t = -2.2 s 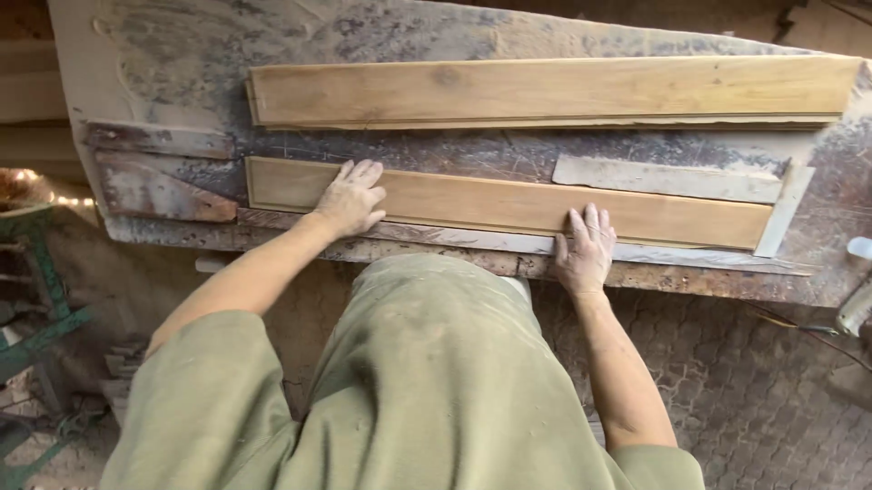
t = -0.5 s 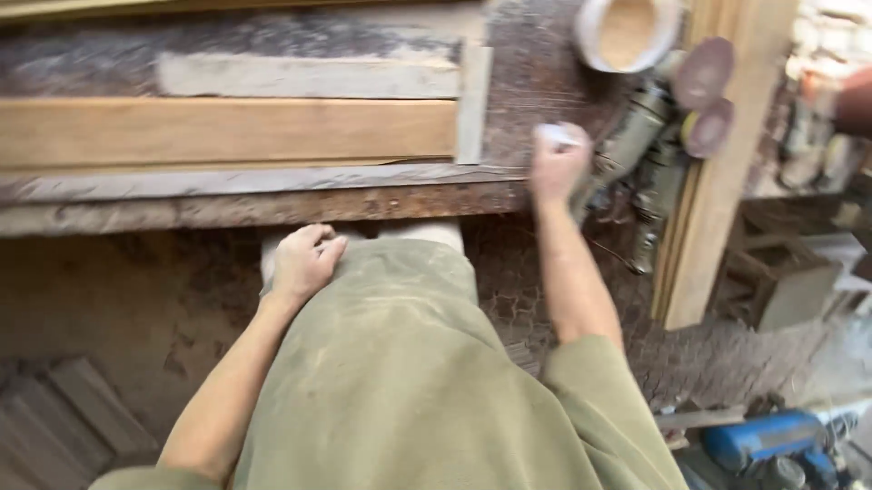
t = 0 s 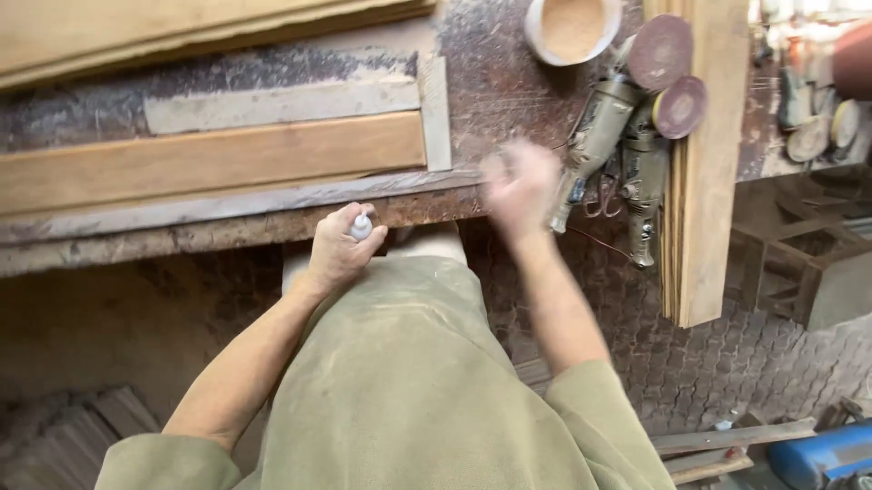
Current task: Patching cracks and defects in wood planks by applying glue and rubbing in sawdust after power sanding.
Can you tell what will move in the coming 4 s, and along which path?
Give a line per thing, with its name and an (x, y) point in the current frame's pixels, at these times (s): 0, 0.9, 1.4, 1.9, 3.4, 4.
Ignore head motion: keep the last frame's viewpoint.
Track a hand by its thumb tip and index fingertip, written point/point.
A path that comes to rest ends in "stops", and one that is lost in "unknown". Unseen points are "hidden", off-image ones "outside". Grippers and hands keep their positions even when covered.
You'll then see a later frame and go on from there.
small white glue bottle: (361, 226) (185, 263) outside outside (31, 313) (79, 247)
round sanding disc: hidden (417, 159) (365, 147) (371, 150) (477, 94) (477, 94)
long wooden plank with knots: (109, 27) (109, 27) (109, 27) (109, 27) (170, 108) (231, 190)
left hand: (384, 230)/(376, 220) (274, 250)/(257, 244) (116, 219)/(123, 226) (115, 216)/(127, 223) (175, 272)/(166, 267) (192, 225)/(195, 220)
right hand: (485, 160)/(501, 153) (390, 178)/(390, 181) (314, 194)/(294, 161) (315, 197)/(299, 161) (340, 142)/(302, 88) (334, 177)/(332, 136)

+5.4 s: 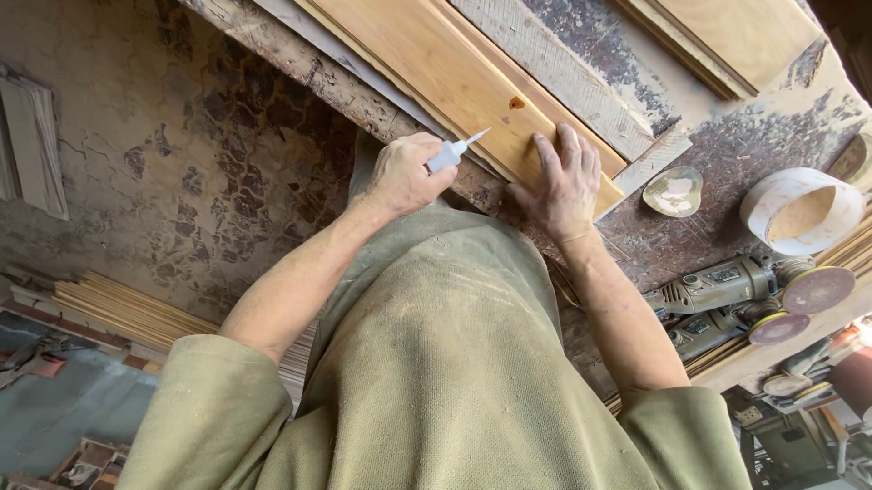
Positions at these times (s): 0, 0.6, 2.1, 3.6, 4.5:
small white glue bottle: (447, 155) (456, 147) outside hidden (388, 152)
long wooden plank with knots: (429, 61) (455, 59) stops
left hand: (456, 168)/(444, 166) (458, 160)/(449, 157) outside outside (414, 166)/(403, 155)
right hand: (516, 188)/(535, 135) (519, 191)/(542, 140) (478, 185)/(533, 159) (520, 220)/(559, 211) (789, 211)/(774, 223)

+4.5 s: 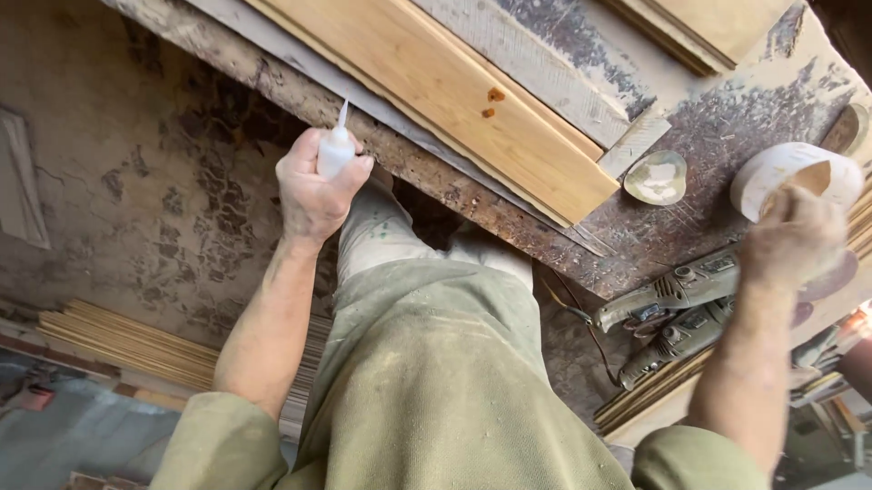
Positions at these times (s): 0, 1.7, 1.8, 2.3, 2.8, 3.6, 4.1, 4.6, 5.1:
small white glue bottle: (335, 150) hidden outside (434, 133) (454, 128) (435, 139) (379, 113) (429, 127) (448, 140)
round sanding disc: (655, 178) (463, 104) (502, 144) (537, 170) (538, 177) (539, 171) (525, 142) (512, 152) (550, 186)
right hand: (790, 192)/(774, 206) (461, 121)/(457, 93) (485, 147)/(482, 118) (528, 178)/(516, 159) (534, 191)/(524, 166) (530, 180)/(518, 158) (511, 143)/(498, 126) (507, 165)/(496, 142) (534, 197)/(538, 168)

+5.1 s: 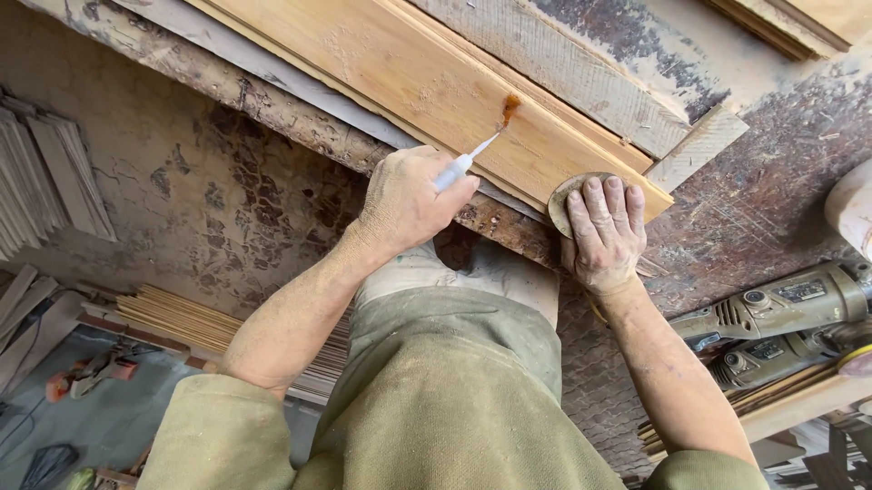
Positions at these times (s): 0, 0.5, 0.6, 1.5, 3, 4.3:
small white glue bottle: (454, 171) (325, 173) (284, 162) outside outside outside
round sanding disc: (585, 206) (372, 106) (396, 77) outside outside outside
white plastic tub of sawdust: (853, 208) (853, 208) (853, 208) (853, 208) hidden outside
left hand: (480, 178)/(452, 188) (367, 170)/(351, 181) (319, 160)/(307, 171) outside/(6, 60) outside outside
right hand: (564, 220)/(568, 189) (381, 137)/(361, 102) (402, 108)/(375, 75) outside outside (818, 197)/(805, 217)

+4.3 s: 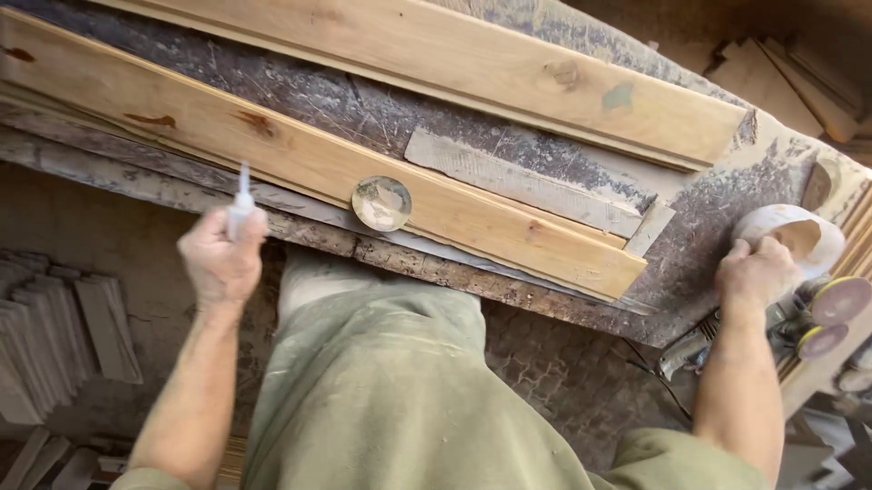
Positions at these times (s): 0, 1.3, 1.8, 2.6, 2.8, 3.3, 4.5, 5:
small white glue bottle: (241, 214) (74, 231) (62, 204) (15, 159) (28, 170) (123, 171) (128, 167) (141, 176)
round sanding disc: (381, 204) (381, 204) (377, 191) (125, 136) (164, 140) (252, 148) (313, 149) (315, 148)
white plastic tub of sawdust: (790, 242) (554, 171) stops
left hand: (258, 212)/(253, 226) (85, 223)/(100, 246) (71, 199)/(86, 221) (28, 153)/(34, 156) (45, 164)/(47, 164) (128, 173)/(135, 183) (129, 166)/(148, 177) (145, 176)/(159, 183)
right hand: (741, 243)/(738, 256) (252, 159)/(241, 144) (359, 205)/(348, 178) (106, 145)/(100, 135) (135, 146)/(133, 136) (219, 146)/(223, 141) (295, 160)/(283, 135) (297, 161)/(287, 136)

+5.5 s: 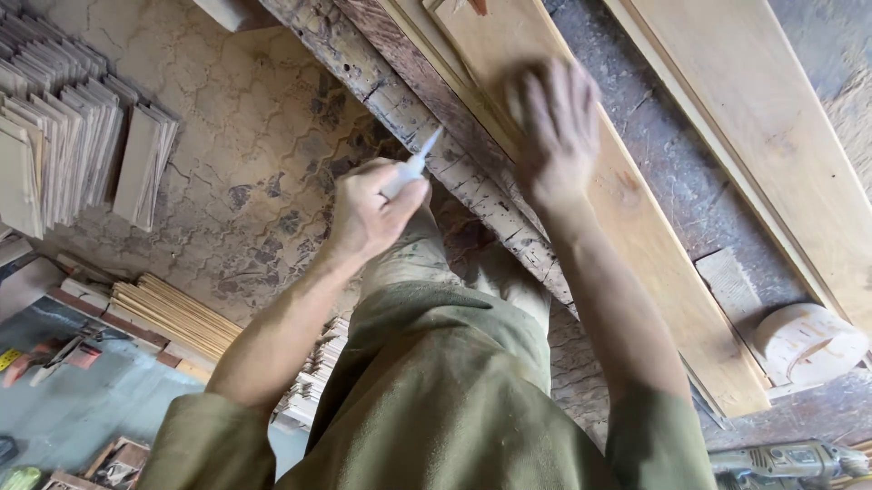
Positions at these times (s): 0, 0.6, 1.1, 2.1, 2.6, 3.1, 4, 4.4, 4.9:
small white glue bottle: (403, 177) (381, 150) (343, 59) (404, 22) (393, 7) (394, 14) outside (292, 29) (357, 44)
round sanding disc: (538, 93) (534, 126) (478, 59) (565, 127) (564, 126) (564, 125) (461, 17) (479, 30) (610, 228)
left hand: (425, 185)/(421, 184) (404, 158)/(392, 156) (366, 63)/(352, 67) (418, 32)/(401, 43) (404, 20)/(388, 30) (406, 27)/(382, 38) (340, 12)/(306, 36) (318, 39)/(303, 48) (382, 67)/(370, 58)
right hand: (518, 100)/(517, 79) (516, 131)/(517, 103) (439, 77)/(454, 37) (541, 144)/(551, 107) (540, 147)/(549, 107) (543, 147)/(550, 105) (456, 47)/(440, 1) (456, 33)/outside (591, 238)/(625, 208)

